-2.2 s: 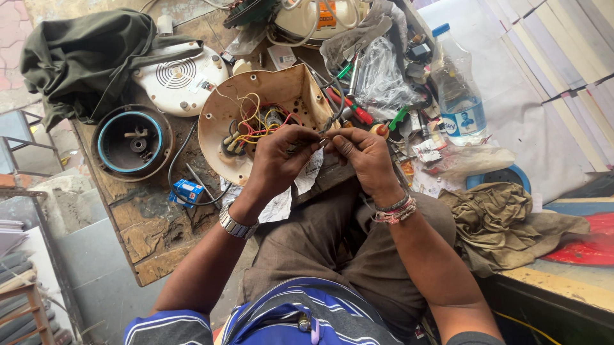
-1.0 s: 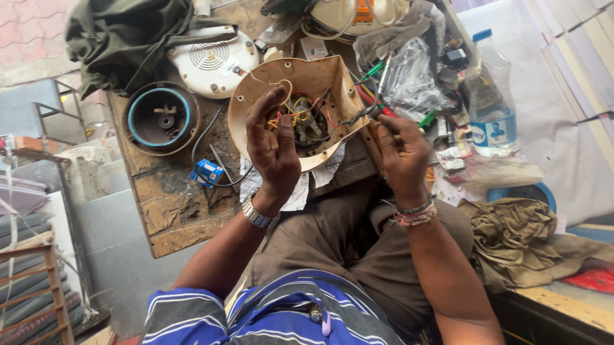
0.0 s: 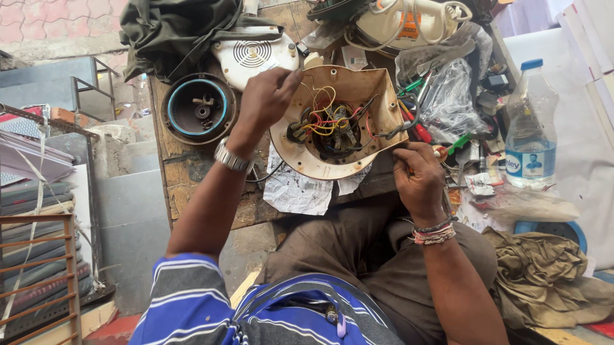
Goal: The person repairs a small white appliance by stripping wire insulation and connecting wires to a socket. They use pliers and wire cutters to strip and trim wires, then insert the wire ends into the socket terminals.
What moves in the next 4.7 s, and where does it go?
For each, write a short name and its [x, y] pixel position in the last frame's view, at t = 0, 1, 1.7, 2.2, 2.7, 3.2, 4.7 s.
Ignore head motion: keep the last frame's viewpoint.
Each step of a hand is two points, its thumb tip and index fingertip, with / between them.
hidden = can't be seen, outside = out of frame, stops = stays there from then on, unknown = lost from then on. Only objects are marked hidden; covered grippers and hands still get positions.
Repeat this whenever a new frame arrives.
cream appliance housing with wiring: [338, 121] [336, 116] [341, 112] [357, 116] [358, 117] [353, 117] [330, 103]
left hand: [300, 73]/[294, 77] [284, 97]/[294, 103] [292, 120]/[303, 124] [318, 145]/[287, 122] [324, 131]/[320, 127] [302, 107]/[291, 116] [267, 83]/[280, 81]
right hand: [398, 156]/[397, 150] [388, 159]/[385, 150] [374, 169]/[392, 135] [403, 159]/[419, 123] [399, 157]/[415, 124] [399, 156]/[409, 126] [350, 182]/[360, 142]

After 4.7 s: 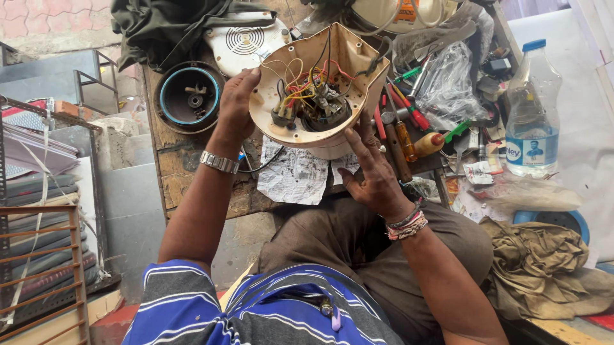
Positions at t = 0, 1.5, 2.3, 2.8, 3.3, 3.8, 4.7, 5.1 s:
cream appliance housing with wiring: [319, 91] [344, 95] [343, 95] [343, 94] [345, 95] [345, 95] [345, 95] [354, 95]
left hand: [256, 71]/[269, 69] [312, 103]/[314, 91] [279, 90]/[279, 76] [303, 115]/[308, 101] [327, 133]/[334, 122] [340, 146]/[345, 135] [315, 144]/[318, 130] [342, 140]/[340, 139]
right hand: [341, 172]/[348, 130] [366, 153]/[396, 111] [363, 151]/[393, 113] [363, 151]/[389, 113] [356, 157]/[370, 136] [357, 153]/[360, 149] [363, 164]/[354, 158] [394, 152]/[386, 149]

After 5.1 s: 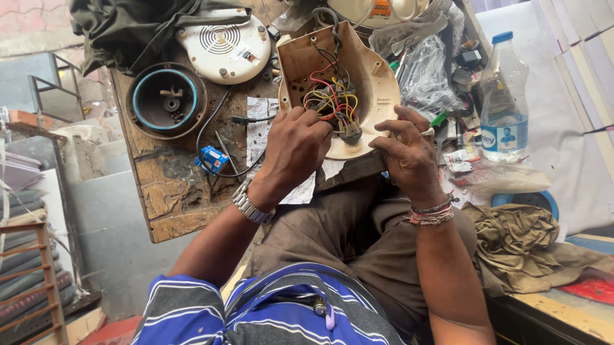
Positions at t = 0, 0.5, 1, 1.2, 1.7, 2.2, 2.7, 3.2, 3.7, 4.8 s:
left hand: [328, 137]/[326, 137] [332, 132]/[325, 135] [340, 136]/[332, 136] [330, 137]/[325, 134] [334, 132]/[335, 134] [339, 137]/[331, 137] [340, 147]/[338, 138] [314, 134]/[317, 135] [311, 143]/[319, 141] [324, 153]/[324, 149]

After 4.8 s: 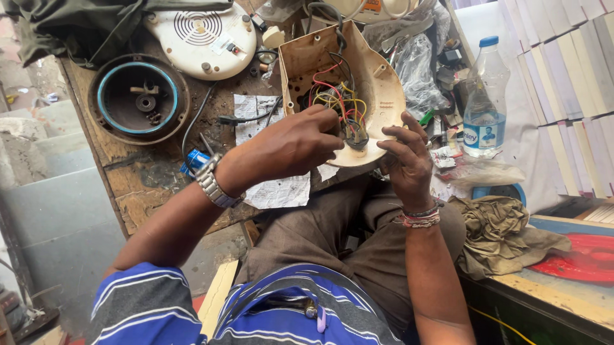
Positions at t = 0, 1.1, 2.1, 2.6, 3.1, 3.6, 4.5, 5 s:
cream appliance housing with wiring: [342, 95] [340, 94] [337, 90] [331, 88] stops
red-handled pliers: hidden hidden hidden hidden hidden hidden [443, 51] [465, 137]
left hand: [333, 155]/[332, 151] [332, 149]/[340, 136] [334, 134]/[332, 129] [337, 145]/[345, 124] [331, 118]/[330, 119] [323, 113]/[330, 109] [334, 130]/[340, 118] [352, 126]/[354, 107]
right hand: [380, 151]/[379, 146] [375, 160]/[381, 141] [442, 128]/[438, 126] [377, 160]/[387, 148] [363, 158]/[372, 151] [342, 124]/[348, 112] [436, 106]/[427, 96] [453, 180]/[452, 169]

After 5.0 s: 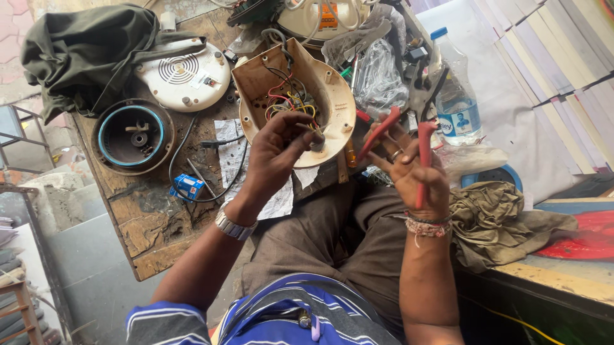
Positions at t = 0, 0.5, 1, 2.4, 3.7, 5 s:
red-handled pliers: [414, 129] [427, 151] [384, 152] [370, 154] [359, 156] [359, 158]
left hand: [311, 136]/[311, 119] [332, 136]/[329, 118] [339, 141]/[340, 125] [340, 140]/[339, 133] [341, 149]/[343, 138] [340, 151]/[342, 143]
right hand: [411, 173]/[409, 162] [404, 158]/[410, 144] [364, 179]/[370, 170] [360, 179]/[364, 151] [349, 182]/[358, 168] [352, 179]/[362, 157]

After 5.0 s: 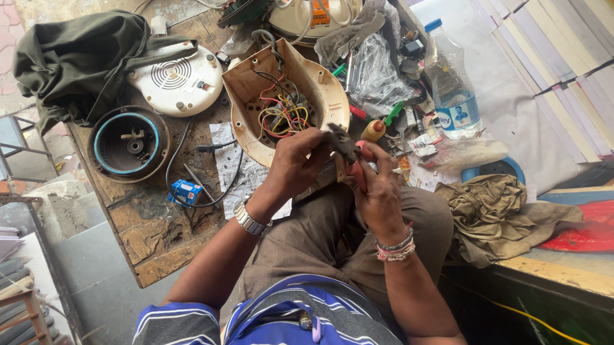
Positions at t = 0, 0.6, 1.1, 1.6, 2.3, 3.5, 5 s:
red-handled pliers: [351, 155] [382, 147] [348, 157] [346, 158] [345, 155] [337, 158] [332, 163]
left hand: [331, 150]/[333, 141] [325, 145]/[331, 137] [325, 145]/[322, 131] [327, 143]/[315, 128] [327, 142]/[329, 135] [323, 142]/[326, 142] [296, 152]/[300, 145]
right hand: [345, 177]/[354, 154] [377, 170]/[362, 156] [339, 184]/[346, 158] [339, 180]/[343, 163] [335, 180]/[343, 159] [328, 186]/[326, 180] [326, 197]/[319, 184]

